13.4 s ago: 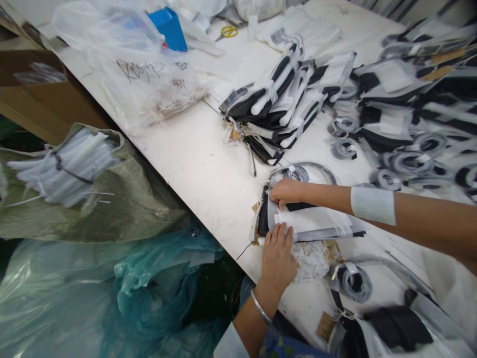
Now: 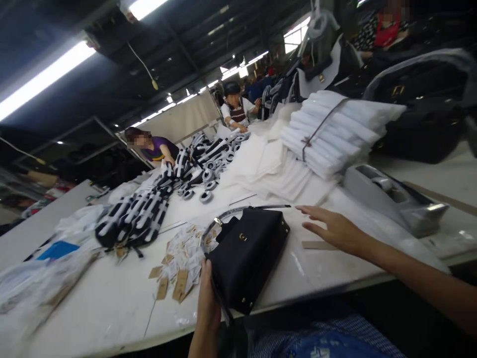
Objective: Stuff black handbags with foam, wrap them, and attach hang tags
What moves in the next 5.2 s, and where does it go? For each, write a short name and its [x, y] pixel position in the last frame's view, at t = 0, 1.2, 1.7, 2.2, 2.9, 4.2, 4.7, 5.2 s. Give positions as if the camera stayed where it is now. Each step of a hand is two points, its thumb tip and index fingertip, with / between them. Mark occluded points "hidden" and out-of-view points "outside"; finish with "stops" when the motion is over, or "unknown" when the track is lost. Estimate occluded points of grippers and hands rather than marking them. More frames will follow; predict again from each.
black handbag with gold clasp: [247, 255] [258, 252] [257, 253] [257, 256] [261, 257] [262, 256] stops
left hand: [209, 258]/[208, 252] [252, 287]/[262, 269] [264, 299]/[264, 271] [261, 295]/[263, 270] [258, 262]/[257, 253] [252, 256]/[255, 255] [256, 261]/[258, 256] [249, 249]/[252, 245]
right hand: [303, 223]/[296, 209] [284, 267]/[258, 260] [241, 223]/[242, 212] [245, 234]/[244, 231] [251, 238]/[247, 234] [253, 238]/[246, 234] [252, 248]/[247, 231] [255, 256]/[248, 229]

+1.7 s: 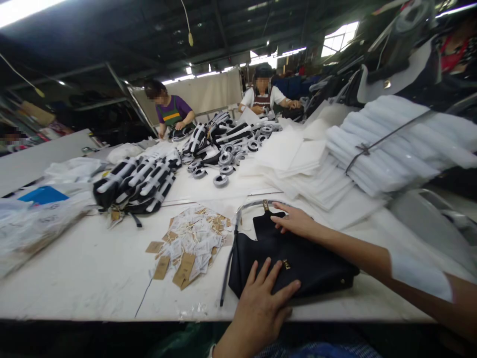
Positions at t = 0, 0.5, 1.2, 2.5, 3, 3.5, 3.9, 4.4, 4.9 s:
black handbag with gold clasp: [289, 259] [292, 263] [299, 267] [302, 265] stops
left hand: [292, 313]/[300, 283] [290, 308]/[298, 281] [293, 271]/[296, 260] [290, 263]/[293, 262] [290, 269]/[295, 264] [284, 253]/[288, 249] [282, 251]/[283, 250] [282, 252]/[283, 255] [278, 256]/[282, 261]
right hand: [271, 220]/[270, 208] [285, 235]/[275, 230] [294, 242]/[279, 234] [296, 243]/[279, 234] [292, 254]/[280, 231] [293, 263]/[287, 230] [292, 267]/[286, 241] [291, 265]/[287, 233] [297, 268]/[284, 235]

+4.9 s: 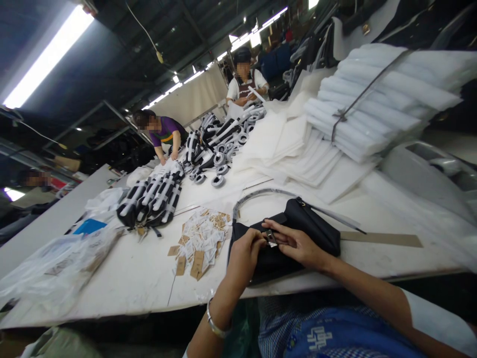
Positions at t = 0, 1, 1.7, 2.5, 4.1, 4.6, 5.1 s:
black handbag with gold clasp: [284, 242] [284, 247] [278, 244] [274, 241] hidden [275, 248] [273, 251]
white protective wrapping sheet: hidden hidden hidden hidden hidden [261, 225] [261, 236]
left hand: [262, 240]/[265, 243] [227, 350]/[226, 339] [274, 273]/[273, 241] [279, 278]/[283, 258] unknown
right hand: [276, 247]/[265, 220] [272, 241]/[264, 228] [276, 242]/[263, 222] [283, 245]/[278, 240] unknown

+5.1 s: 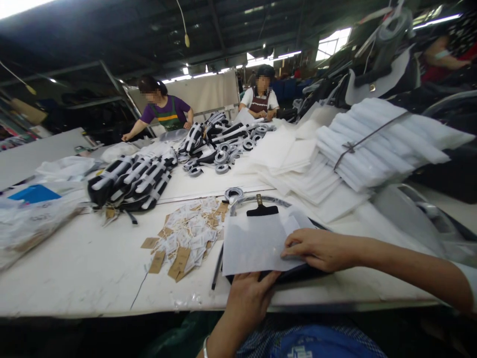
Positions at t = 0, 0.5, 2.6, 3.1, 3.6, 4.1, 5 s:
left hand: [274, 289]/[282, 267] [278, 296]/[283, 277] [268, 268]/[287, 255] [277, 278]/[282, 249] [274, 283]/[284, 262] [274, 281]/[283, 263] [274, 285]/[283, 265]
right hand: [305, 258]/[282, 261] [312, 266]/[278, 259] [461, 210]/[453, 194] [297, 280]/[276, 243] [305, 274]/[284, 260] [291, 258]/[280, 251] [297, 263]/[275, 254]

